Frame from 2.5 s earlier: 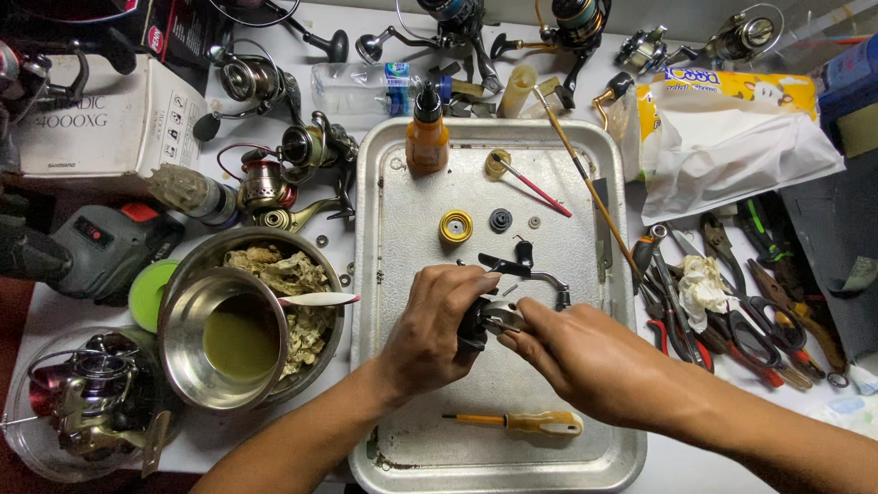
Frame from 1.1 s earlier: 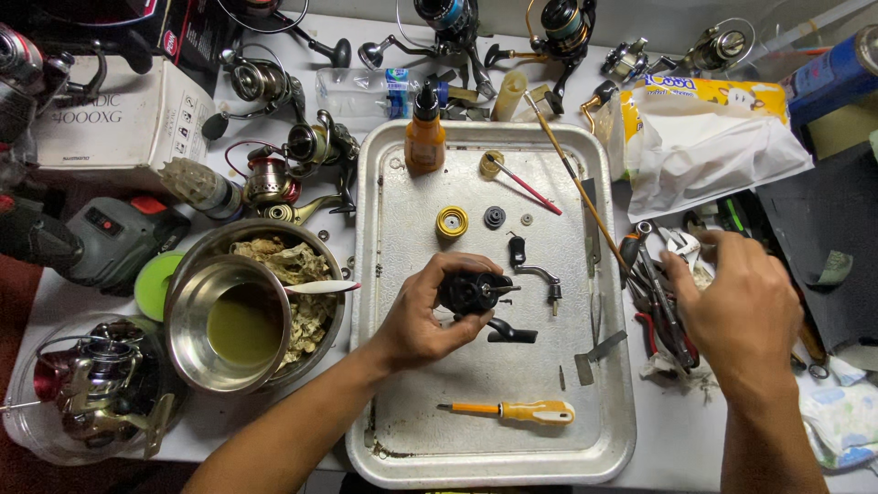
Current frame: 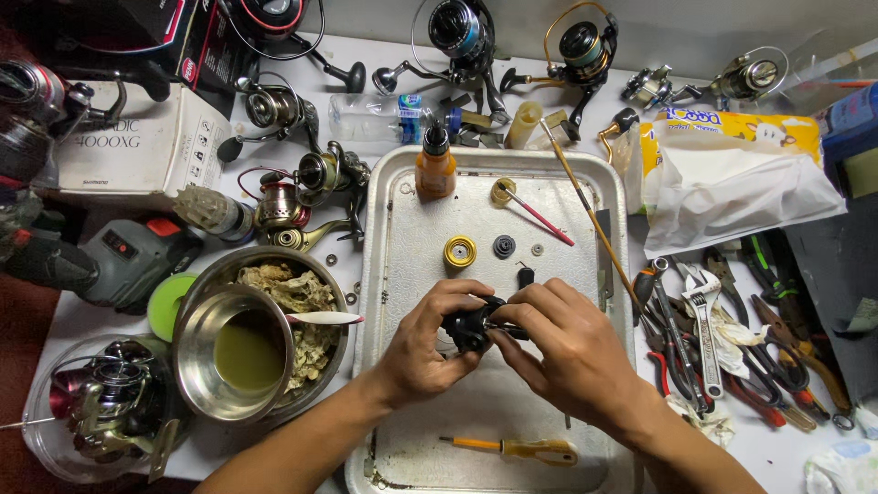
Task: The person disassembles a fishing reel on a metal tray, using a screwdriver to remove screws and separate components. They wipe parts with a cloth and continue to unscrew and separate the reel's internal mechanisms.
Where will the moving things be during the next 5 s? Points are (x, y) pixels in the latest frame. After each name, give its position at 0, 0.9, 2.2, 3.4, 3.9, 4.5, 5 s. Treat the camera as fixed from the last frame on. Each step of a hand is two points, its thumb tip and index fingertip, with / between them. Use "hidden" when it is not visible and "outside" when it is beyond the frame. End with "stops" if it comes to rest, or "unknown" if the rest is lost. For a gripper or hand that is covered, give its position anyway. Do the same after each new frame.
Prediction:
black fishing reel body: (464, 331) (461, 330) (454, 331) (446, 331) (448, 341) (458, 330) (457, 330)
left hand: (482, 345)/(478, 305) (480, 346)/(477, 304) (489, 352)/(477, 302) (475, 324)/(464, 288) (454, 294)/(471, 291) (466, 328)/(474, 297) (467, 333)/(474, 299)
right hand: (490, 329)/(499, 319) (488, 332)/(493, 320) (502, 321)/(494, 297) (511, 302)/(505, 289) (514, 294)/(505, 283) (497, 329)/(493, 315) (495, 334)/(490, 310)

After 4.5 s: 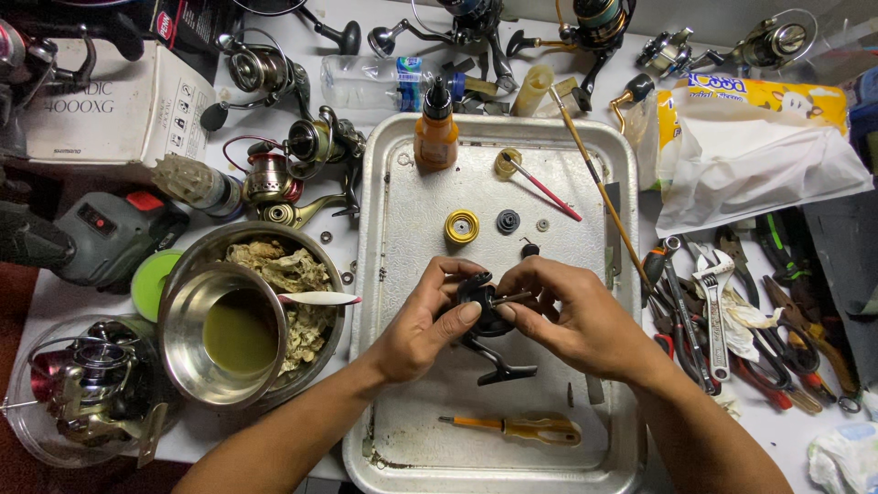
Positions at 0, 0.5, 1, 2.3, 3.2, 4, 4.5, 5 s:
black fishing reel body: (461, 310) (460, 311) (460, 311) (455, 327) (460, 315) (450, 363) stops
black reel rotor: (484, 303) (484, 304) (483, 304) (480, 316) (539, 297) (516, 346) (504, 354) (501, 358)
left hand: (470, 308)/(478, 276) (471, 314)/(478, 278) (473, 316)/(480, 280) (465, 312)/(480, 280) (453, 301)/(479, 260) (465, 302)/(489, 298) stops
right hand: (503, 310)/(499, 295) (501, 315)/(495, 290) (501, 313)/(495, 291) (480, 356)/(475, 271) (532, 340)/(549, 255) (533, 379)/(502, 323) (522, 370)/(522, 356) (512, 366)/(517, 367)

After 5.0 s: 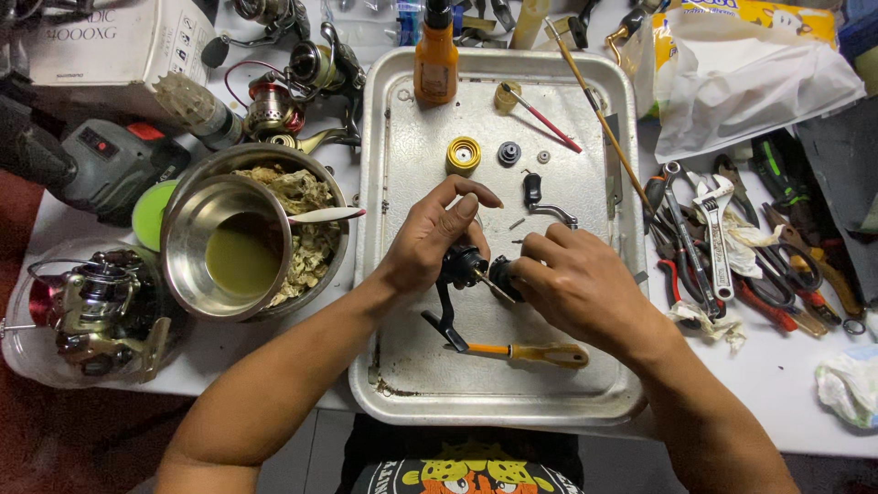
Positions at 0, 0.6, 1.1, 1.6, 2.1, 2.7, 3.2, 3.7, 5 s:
black fishing reel body: (457, 268) (456, 256) (463, 255) (479, 252) (486, 253) (466, 216) (460, 220) (474, 234) (480, 281)
crumpled stained white cloth: (744, 244) (744, 244) (744, 244) (744, 244) (744, 244) (744, 244) (744, 244) (762, 215) hidden
left hand: (470, 199)/(492, 199) (453, 185)/(487, 192) (455, 190)/(492, 201) (507, 253)/(509, 206) (518, 268)/(508, 207) (473, 201)/(468, 186) (452, 185)/(462, 173) (483, 237)/(475, 197) (504, 296)/(503, 255)
right hand: (518, 278)/(523, 278) (574, 214)/(577, 204) (564, 203)/(571, 198) (534, 250)/(534, 223) (576, 216)/(568, 219) (674, 168)/(688, 168) (752, 242)/(762, 218) (782, 220)/(793, 210) (523, 276)/(526, 272)

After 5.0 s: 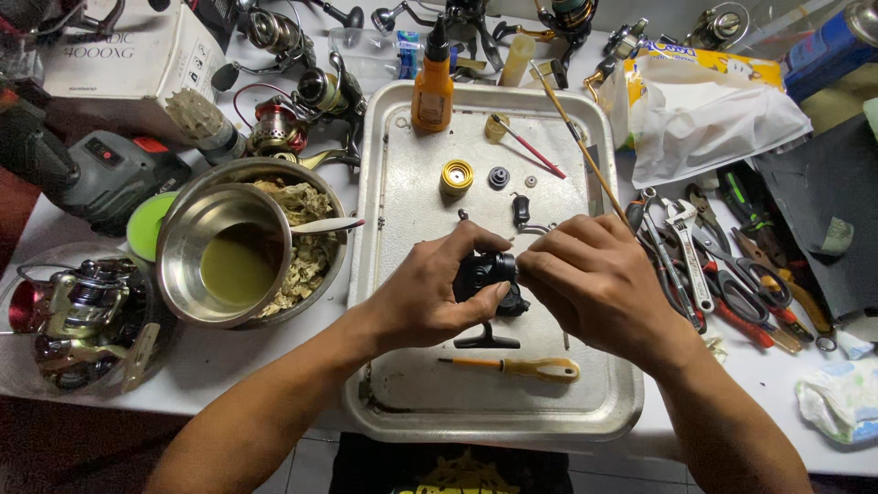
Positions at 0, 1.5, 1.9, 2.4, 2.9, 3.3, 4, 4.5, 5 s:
black fishing reel body: (479, 277) (475, 273) (471, 284) (462, 264) (469, 258) (474, 270) (478, 292) (478, 291) (488, 267)
crumpled stained white cloth: hidden (522, 266) (527, 263) (626, 241) (693, 185) (609, 248) (535, 237) (558, 208) (700, 181)
left hand: (502, 291)/(500, 253) (498, 275)/(500, 253) (480, 245)/(481, 261) (475, 229)/(497, 256) (466, 219)/(493, 244) (477, 234)/(509, 273) (483, 249)/(521, 273) (486, 245)/(524, 268) (485, 232)/(486, 251)
right hand: (520, 271)/(522, 268) (517, 271)/(516, 267) (537, 258)/(529, 265) (649, 173)/(657, 216) (712, 168)/(707, 155) (583, 228)/(580, 217) (539, 245)/(518, 236) (560, 230)/(539, 209) (688, 162)/(692, 149)

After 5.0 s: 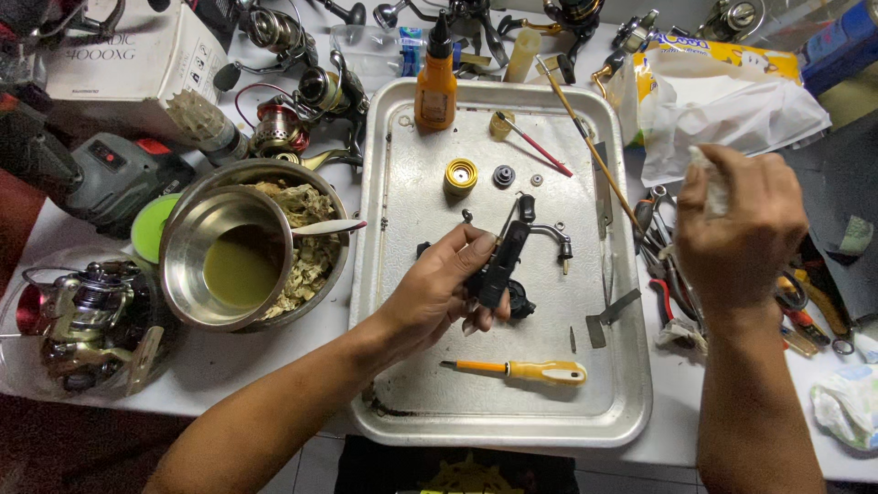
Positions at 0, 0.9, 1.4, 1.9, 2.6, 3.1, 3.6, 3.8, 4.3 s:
black fishing reel body: (491, 274) (488, 268) (500, 264) (521, 254) (515, 284) (507, 268) (476, 263) (468, 256) (452, 233)
crumpled stained white cloth: (711, 185) (736, 206) (750, 219) stops
left hand: (488, 238)/(490, 258) (522, 297)/(493, 249) (517, 291)/(493, 234) (507, 286)/(515, 221) (479, 251)/(481, 223) (511, 293)/(511, 244) (465, 231)/(474, 230) (458, 231)/(471, 220) (426, 216)/(480, 200)
right hand: (698, 164)/(702, 151) (746, 172)/(771, 156) (566, 244)/(557, 256) (601, 223)/(582, 238) (589, 249)/(575, 257) (589, 254)/(574, 247) (580, 229)/(575, 214) (578, 228)/(582, 270) (535, 395)/(542, 366)

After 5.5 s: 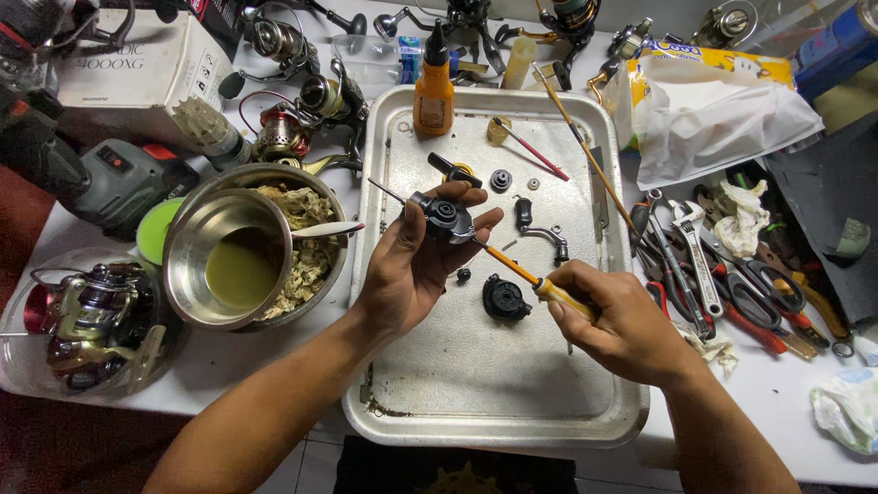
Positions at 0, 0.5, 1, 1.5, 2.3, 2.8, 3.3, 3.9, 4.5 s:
black fishing reel body: (442, 220) (438, 221) (436, 220) (444, 226) (444, 223) (449, 227) (455, 232) (456, 232) (464, 245)
yellow screwdriver: (540, 284) (532, 282) (535, 277) (540, 276) (541, 274) (547, 277) (549, 280) (562, 292) (535, 271)
left hand: (413, 208)/(462, 190) (423, 208)/(459, 194) (422, 210)/(451, 193) (427, 214)/(456, 194) (426, 211)/(454, 194) (429, 211)/(457, 197) (434, 218)/(469, 204) (424, 212)/(474, 205) (447, 239)/(480, 205)
right hand: (552, 308)/(548, 301) (540, 300)/(531, 299) (546, 284)/(539, 269) (552, 281)/(542, 278) (531, 284)/(545, 251) (530, 284)/(548, 253) (530, 282)/(537, 265) (533, 285)/(530, 279) (499, 265)/(496, 259)

